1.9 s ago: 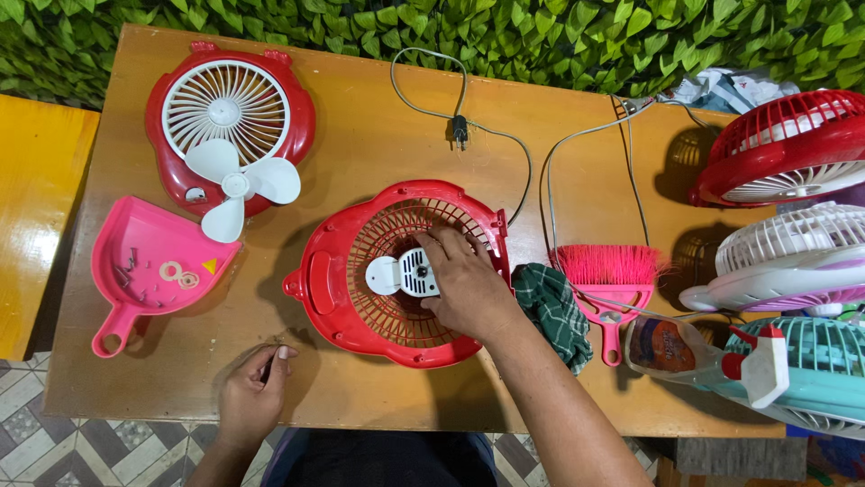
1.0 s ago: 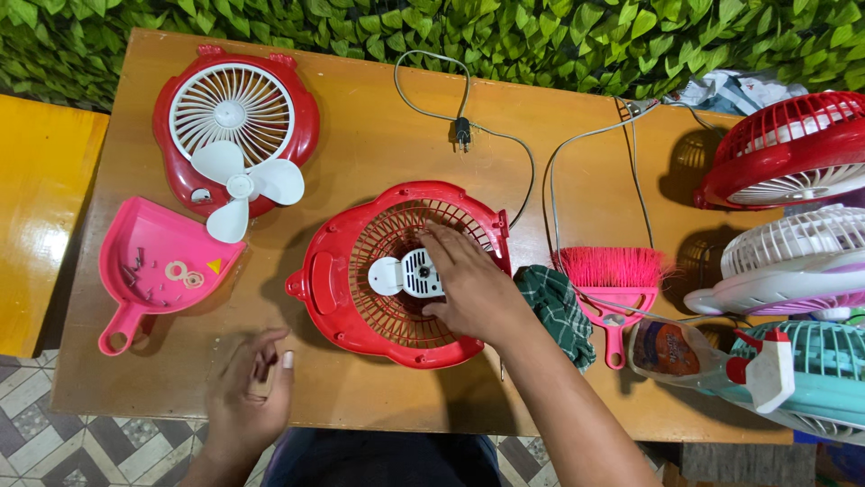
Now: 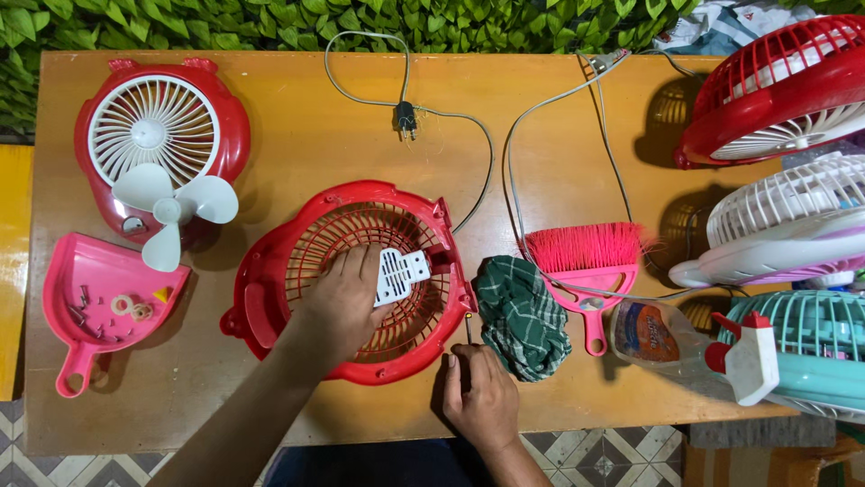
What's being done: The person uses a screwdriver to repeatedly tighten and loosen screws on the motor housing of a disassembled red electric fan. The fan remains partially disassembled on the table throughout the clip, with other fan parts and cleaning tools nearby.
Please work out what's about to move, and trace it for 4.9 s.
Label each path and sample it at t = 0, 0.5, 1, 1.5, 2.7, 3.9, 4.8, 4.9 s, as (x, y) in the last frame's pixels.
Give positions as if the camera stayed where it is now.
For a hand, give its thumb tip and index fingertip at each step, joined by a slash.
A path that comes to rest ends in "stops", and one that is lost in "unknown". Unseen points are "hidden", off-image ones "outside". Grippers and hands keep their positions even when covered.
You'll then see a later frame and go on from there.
red fan rear cage: (354, 281) (349, 278) (342, 290) (347, 296) (351, 299) (347, 281) (347, 288) (348, 289)
white slotted motor housing: (388, 276) (381, 271) (378, 285) (375, 288) (382, 280) (344, 273) (346, 279) (346, 281)
left hand: (389, 308)/(377, 245) (391, 304)/(368, 245) (380, 320)/(369, 252) (372, 320)/(357, 258) (381, 316)/(357, 263) (360, 316)/(317, 244) (359, 321)/(322, 254) (358, 324)/(321, 255)
right hand: (454, 358)/(458, 351) (452, 359)/(458, 352) (463, 330)/(473, 325) (469, 336)/(482, 330) (443, 272)/(453, 263) (426, 259)/(410, 212) (414, 228)/(355, 183) (408, 226)/(351, 181)

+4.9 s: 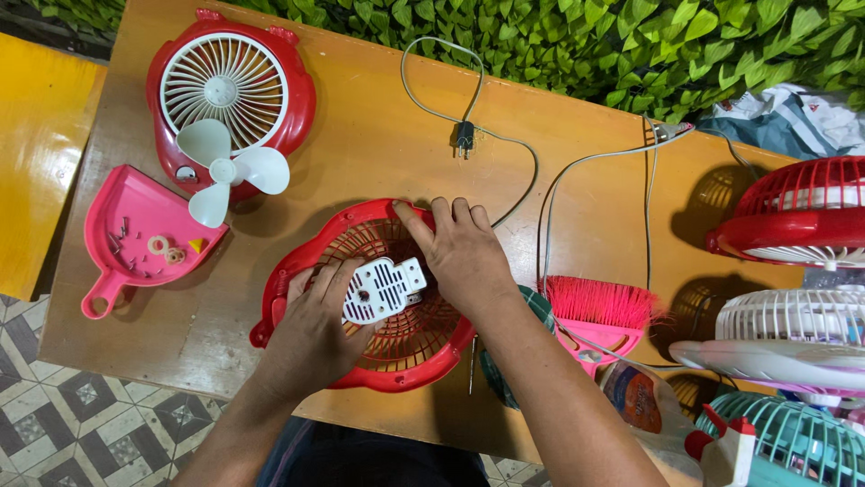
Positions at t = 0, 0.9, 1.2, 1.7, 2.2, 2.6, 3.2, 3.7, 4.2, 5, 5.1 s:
white slotted motor housing: (374, 291) (406, 294) (405, 290) (406, 291) (405, 287) (403, 285) (405, 293) (404, 294) (400, 293) (394, 290) (393, 290)
left hand: (375, 331)/(356, 261) (399, 327)/(389, 264) (402, 324)/(389, 263) (396, 321)/(387, 260) (393, 321)/(384, 257) (394, 319)/(385, 256) (396, 323)/(391, 265) (393, 325)/(394, 260) (393, 322)/(388, 263) (349, 306)/(356, 273) (346, 305)/(353, 277)
right hand: (443, 250)/(401, 196) (442, 255)/(398, 200) (447, 261)/(399, 199) (448, 254)/(397, 201) (450, 280)/(393, 203) (450, 276)/(401, 201) (443, 281)/(412, 222) (437, 298)/(436, 283) (435, 293)/(438, 284) (442, 293)/(439, 275) (442, 295)/(438, 275)

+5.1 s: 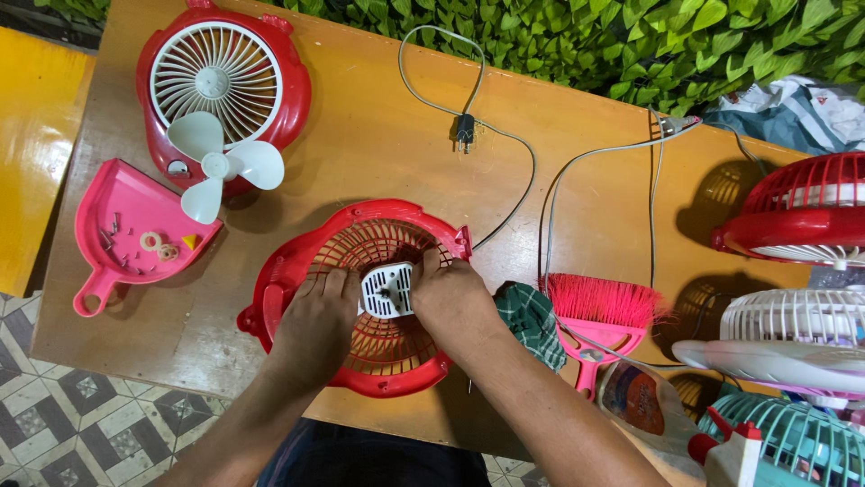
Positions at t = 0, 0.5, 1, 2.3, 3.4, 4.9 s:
yellow and black screwdriver: (478, 358) (478, 358) (478, 358) (478, 358) (477, 345) (449, 288)
left hand: (342, 306)/(348, 278) (353, 309)/(350, 281) (344, 310)/(349, 288) (399, 328)/(381, 264) (403, 320)/(380, 267) (402, 303)/(364, 252)
right hand: (439, 296)/(435, 276) (438, 295)/(431, 274) (438, 296)/(434, 277) (465, 363)/(477, 355) (465, 363)/(482, 352) (445, 290)/(451, 273)

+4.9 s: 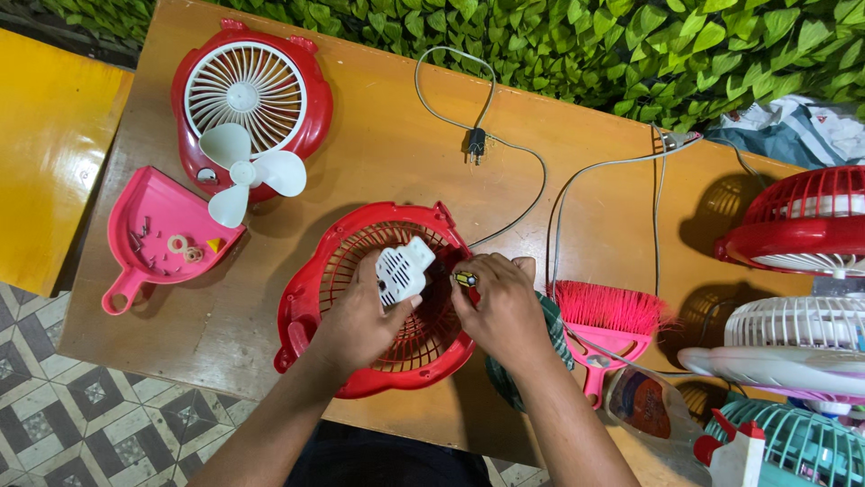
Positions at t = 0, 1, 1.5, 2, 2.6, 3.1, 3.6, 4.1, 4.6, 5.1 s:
white slotted motor housing: (399, 273) (405, 281) (418, 281) stops
yellow and black screwdriver: (462, 277) (473, 307) (473, 299) (478, 298) (515, 327) (522, 410) hidden hidden hidden (458, 375)
left hand: (414, 299)/(378, 250) (411, 310)/(383, 252) (422, 309)/(396, 258) (424, 308)/(399, 260) (424, 310)/(397, 257) (424, 316)/(394, 261) (420, 316)/(395, 257) (423, 313)/(396, 249) (418, 308)/(387, 266) (421, 313)/(390, 253)
right hand: (456, 286)/(462, 270) (465, 307)/(468, 291) (466, 304)/(474, 293) (470, 301)/(479, 292) (500, 325)/(506, 317) (509, 403)/(521, 387) (448, 411)/(460, 361) (440, 405)/(455, 362) (447, 411)/(464, 367) (472, 400)/(498, 368)

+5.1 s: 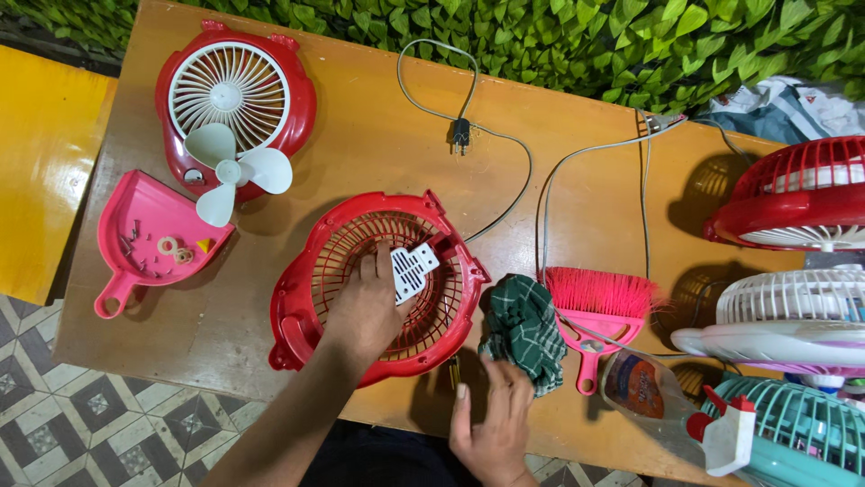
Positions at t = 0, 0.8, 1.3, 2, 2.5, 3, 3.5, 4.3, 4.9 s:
red fan rear cage: (374, 288) (367, 279) (359, 278) (363, 279) (363, 278) (354, 279) stops
white slotted motor housing: (406, 273) (381, 276) (375, 275) (380, 276) stops
left hand: (411, 304)/(379, 246) (289, 333)/(306, 344) (275, 324)/(293, 326) (276, 311)/(291, 319) (271, 296)/(283, 308) (207, 327)/(232, 329) (99, 281)/(101, 280) (121, 227)/(119, 228) (107, 249)/(87, 250)
right hand: (464, 385)/(488, 352) (390, 299)/(369, 249) (387, 292)/(369, 246) (387, 298)/(374, 245) (395, 298)/(375, 237) (369, 330)/(382, 283) (423, 383)/(430, 386) (418, 376)/(427, 378) (426, 382)/(446, 379)

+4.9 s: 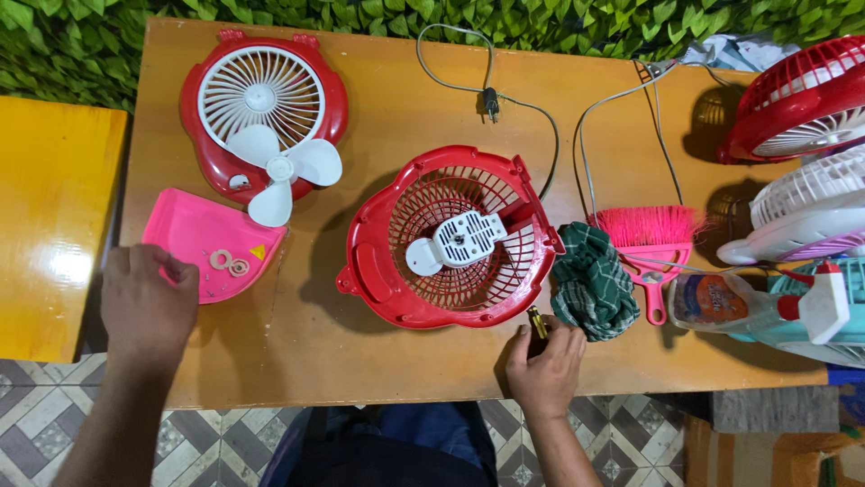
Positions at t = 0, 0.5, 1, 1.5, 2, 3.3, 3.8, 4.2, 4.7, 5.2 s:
yellow and black screwdriver: (537, 322) (565, 332) (588, 347) (525, 320) (527, 306) (541, 280) (553, 243) (549, 237) (529, 231) (515, 232)
small metal screw: hidden hidden (382, 352) (426, 328) (437, 318) (456, 303) hidden hidden hidden hidden
left hand: (181, 266)/(162, 269) (274, 359)/(272, 334) (375, 368)/(381, 354) (422, 340)/(426, 330) (434, 327)/(436, 318) (454, 308)/(458, 302) (491, 257)/(489, 248) (485, 262)/(480, 245) (470, 254)/(480, 240) (457, 260)/(452, 263)
right hand: (529, 328)/(548, 320) (565, 345)/(573, 335) (625, 357)/(611, 343) (561, 316)/(545, 310) (562, 300)/(546, 294) (546, 276)/(530, 275) (555, 243)/(539, 245) (544, 236)/(532, 238) (525, 232)/(525, 233) (515, 242)/(519, 236)

